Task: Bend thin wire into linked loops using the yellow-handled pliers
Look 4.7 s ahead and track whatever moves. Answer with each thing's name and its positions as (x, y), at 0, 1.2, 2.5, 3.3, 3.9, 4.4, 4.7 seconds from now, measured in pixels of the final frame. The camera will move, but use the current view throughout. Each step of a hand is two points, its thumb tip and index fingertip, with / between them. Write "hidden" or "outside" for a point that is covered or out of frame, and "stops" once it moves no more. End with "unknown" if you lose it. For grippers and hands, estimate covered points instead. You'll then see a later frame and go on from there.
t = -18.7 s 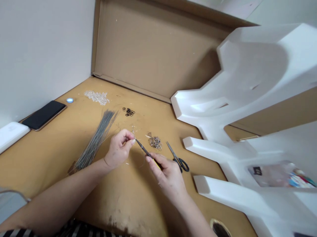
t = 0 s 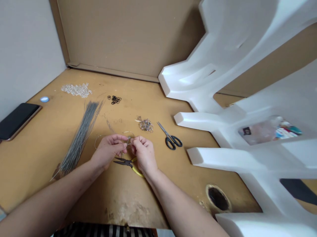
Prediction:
left hand: (128, 145)/(128, 140) (131, 147)/(130, 142) (130, 142)/(128, 142) (129, 142)/(128, 141) (129, 144)/(128, 145) (130, 144)/(128, 147) (130, 146)/(128, 148)
right hand: (132, 141)/(135, 146) (131, 140)/(135, 146) (132, 137)/(135, 145) (132, 137)/(130, 141) (133, 139)/(132, 145) (133, 140)/(132, 146) (133, 141)/(132, 147)

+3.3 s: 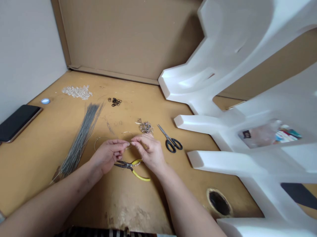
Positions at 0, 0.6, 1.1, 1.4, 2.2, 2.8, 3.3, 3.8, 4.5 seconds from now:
left hand: (129, 145)/(128, 144) (129, 147)/(128, 148) (130, 147)/(129, 150) (131, 149)/(128, 151) (131, 148)/(128, 151) (130, 147)/(126, 148) (131, 147)/(128, 150) (133, 152)/(131, 151) (132, 152)/(128, 153)
right hand: (133, 140)/(131, 144) (133, 141)/(132, 147) (133, 143)/(132, 149) (133, 144)/(132, 150) (133, 144)/(133, 150) (133, 142)/(131, 144) (133, 144)/(134, 147) stops

